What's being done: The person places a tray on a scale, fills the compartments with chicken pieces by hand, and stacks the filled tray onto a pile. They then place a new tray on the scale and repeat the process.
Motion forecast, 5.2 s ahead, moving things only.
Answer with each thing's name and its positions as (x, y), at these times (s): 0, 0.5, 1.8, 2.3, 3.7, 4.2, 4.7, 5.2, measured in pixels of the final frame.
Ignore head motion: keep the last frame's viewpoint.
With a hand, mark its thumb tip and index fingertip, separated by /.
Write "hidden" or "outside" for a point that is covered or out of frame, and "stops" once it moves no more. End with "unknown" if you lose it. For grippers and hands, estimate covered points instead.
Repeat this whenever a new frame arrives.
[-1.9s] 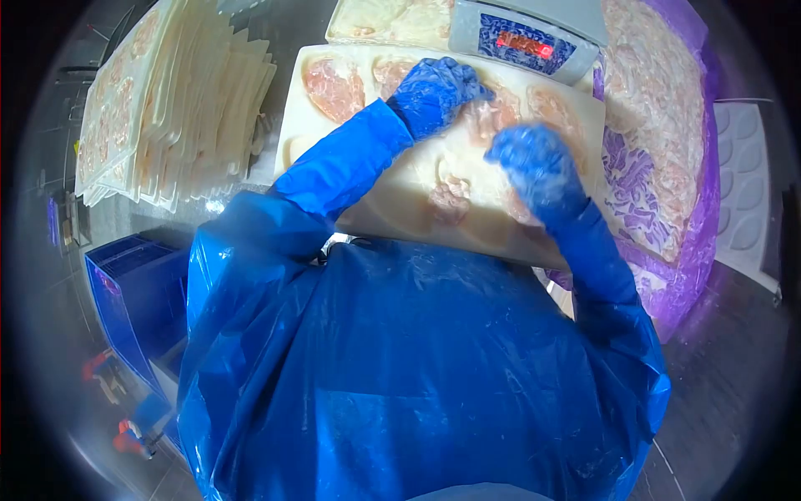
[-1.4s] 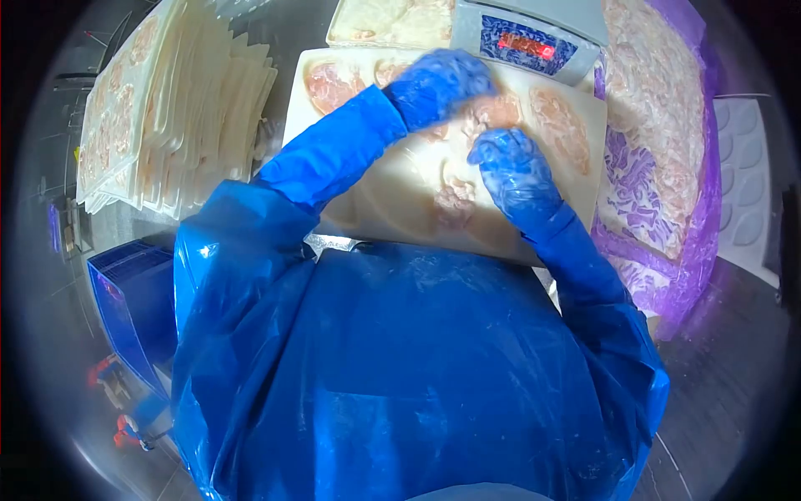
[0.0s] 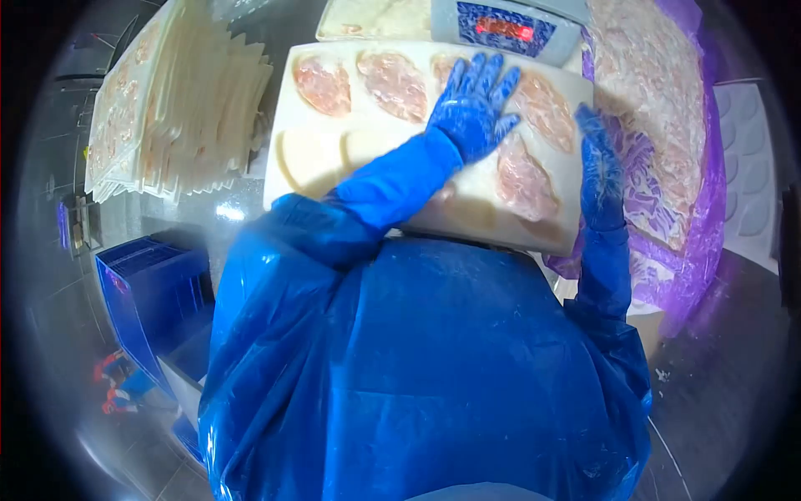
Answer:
pink raw chicken fillet: (526, 179) (528, 191) (366, 155) (378, 164) (371, 161) stops
small raw chicken scrap: (444, 194) (444, 194) (444, 194) (474, 160) (465, 170) (515, 196) hidden hidden
left hand: (516, 111)/(513, 61) (514, 200)/(522, 169) (396, 227)/(404, 175) (386, 251)/(401, 203) (384, 150)/(385, 146) (434, 229)/(451, 167) (367, 120)/(344, 63) (414, 182)/(417, 128)
right hand: (566, 137)/(569, 106) (550, 219)/(552, 200) (449, 203)/(441, 180) (470, 174)/(473, 161) (446, 179)/(443, 162) (499, 201)/(489, 185) (478, 184)/(464, 168) (479, 155)/(465, 134)

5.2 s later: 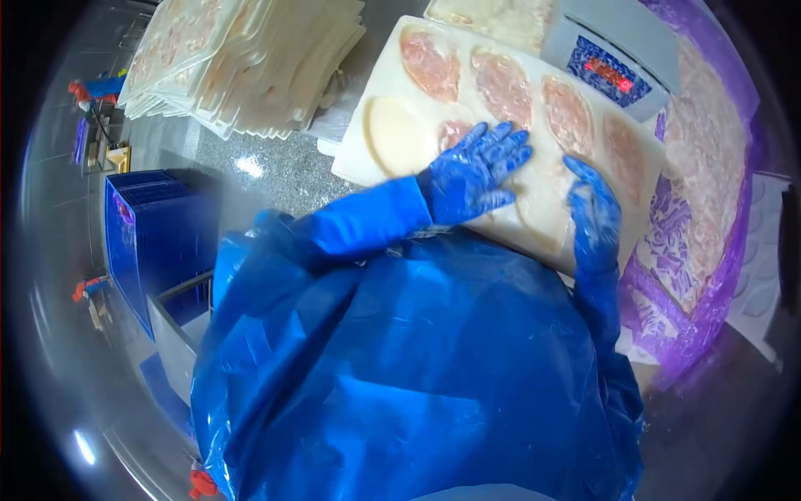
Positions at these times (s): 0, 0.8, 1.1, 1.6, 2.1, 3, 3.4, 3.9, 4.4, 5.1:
left hand: (508, 191)/(528, 142) (597, 188)/(617, 175) (600, 254)/(611, 233) (578, 250)/(590, 231) (592, 266)/(613, 252) (568, 252)/(601, 230) (582, 184)/(595, 179) (579, 276)/(613, 234) (586, 275)/(620, 235) (588, 269)/(617, 227)
right hand: (581, 187)/(572, 164) (683, 242)/(692, 227) (611, 259)/(623, 246) (622, 234)/(626, 226) (643, 242)/(643, 222) (593, 279)/(611, 250) (625, 272)/(638, 249) (578, 295)/(599, 262) (671, 209)/(673, 200) (674, 244)/(678, 238)

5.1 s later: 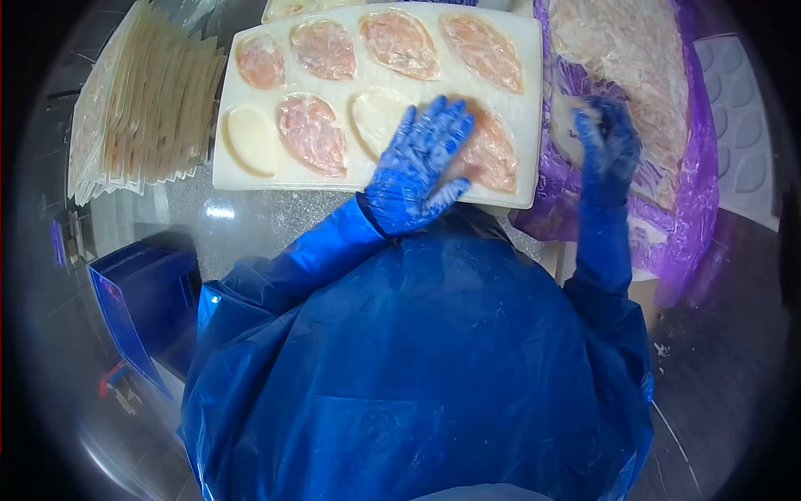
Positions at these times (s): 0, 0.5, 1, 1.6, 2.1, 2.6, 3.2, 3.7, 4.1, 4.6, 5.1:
pale raw chicken strips: hidden hidden hidden hidden hidden hidden hidden (606, 111) (614, 98) (385, 145) (384, 139)
left hand: (465, 182)/(473, 117) (455, 211)/(479, 175) (373, 210)/(387, 177) (493, 73)/(506, 27) (514, 95)/(528, 41) (511, 93)/(530, 43) (511, 92)/(531, 46) (501, 66)/(508, 8) (342, 44)/outside (347, 151)/(358, 133) (353, 117)/(355, 87)
right hand: (581, 112)/(581, 103) (566, 62)/(565, 43) outside (539, 102)/(542, 68) (575, 69)/(574, 51) (611, 55)/(616, 42) (610, 130)/(609, 119) (594, 105)/(596, 89) (614, 81)/(616, 66) (391, 166)/(373, 137) (395, 180)/(383, 150)

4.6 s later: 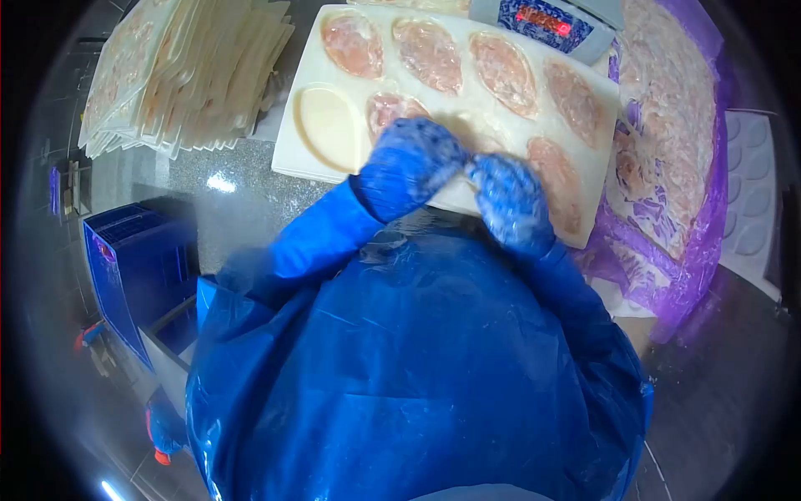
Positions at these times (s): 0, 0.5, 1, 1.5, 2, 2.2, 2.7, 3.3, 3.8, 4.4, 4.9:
pale raw chicken strips: (469, 167) (468, 160) (483, 168) (486, 160) (472, 157) (481, 154) stops
small handful of raw chicken: hidden hidden hidden hidden hidden hidden hidden hidden (639, 159) (419, 90) (328, 122)
left hand: (452, 169)/(465, 155) (462, 137)/(470, 108) (479, 177)/(500, 153) (454, 181)/(487, 148) (431, 156)/(450, 142) (435, 162)/(460, 142) (498, 174)/(514, 115) (497, 209)/(521, 151) (481, 226)/(518, 187) (269, 159)/(256, 118) (290, 131)/(311, 111)
right hand: (489, 194)/(481, 164) (489, 207)/(485, 177) (481, 203)/(482, 181) (486, 225)/(503, 187) (485, 233)/(489, 194) (489, 234)/(492, 194) (486, 231)/(482, 202) (642, 185)/(644, 177) (632, 164)/(634, 156) (418, 94)/(402, 60) (352, 145)/(333, 131)

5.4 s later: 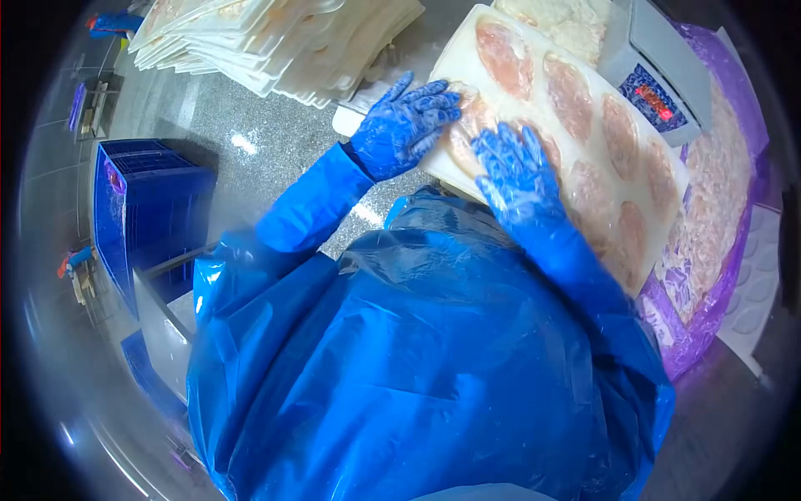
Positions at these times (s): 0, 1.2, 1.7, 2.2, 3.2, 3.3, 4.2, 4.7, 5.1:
thin raw chicken strip: hidden hidden hidden hidden hidden hidden (691, 214) (478, 159) (485, 163)
left hand: (437, 132)/(459, 110) (580, 250)/(591, 246) (580, 250)/(590, 245) (587, 296)/(624, 271) (588, 270)/(592, 245) (591, 267)/(592, 243) (587, 266)/(599, 245) (440, 193)/(450, 169) (448, 204)/(470, 162)
right hand: (483, 179)/(478, 143) (597, 262)/(598, 254) (614, 285)/(616, 279) (723, 298)/(729, 291) (688, 281)/(689, 277) (704, 292)/(704, 286) (688, 219)/(685, 214) (491, 176)/(481, 156) (514, 154)/(519, 135)

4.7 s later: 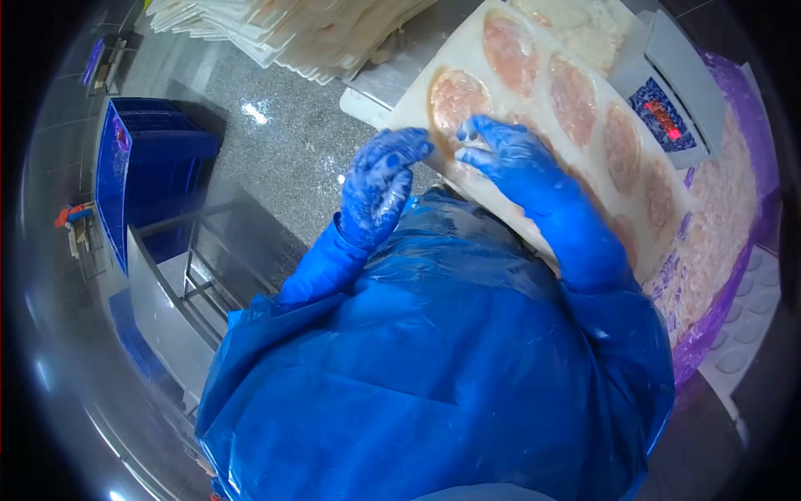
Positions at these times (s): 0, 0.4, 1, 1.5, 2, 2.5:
left hand: (419, 177)/(432, 153) (429, 190)/(455, 150) (445, 136)/(457, 86) (501, 112)/(504, 62) (510, 124)/(510, 71) (602, 196)/(613, 142)
right hand: (476, 167)/(468, 145) (505, 148)/(512, 130) (511, 155)/(513, 112) (689, 196)/(693, 178) (688, 195)/(689, 184) (691, 176)/(696, 172)

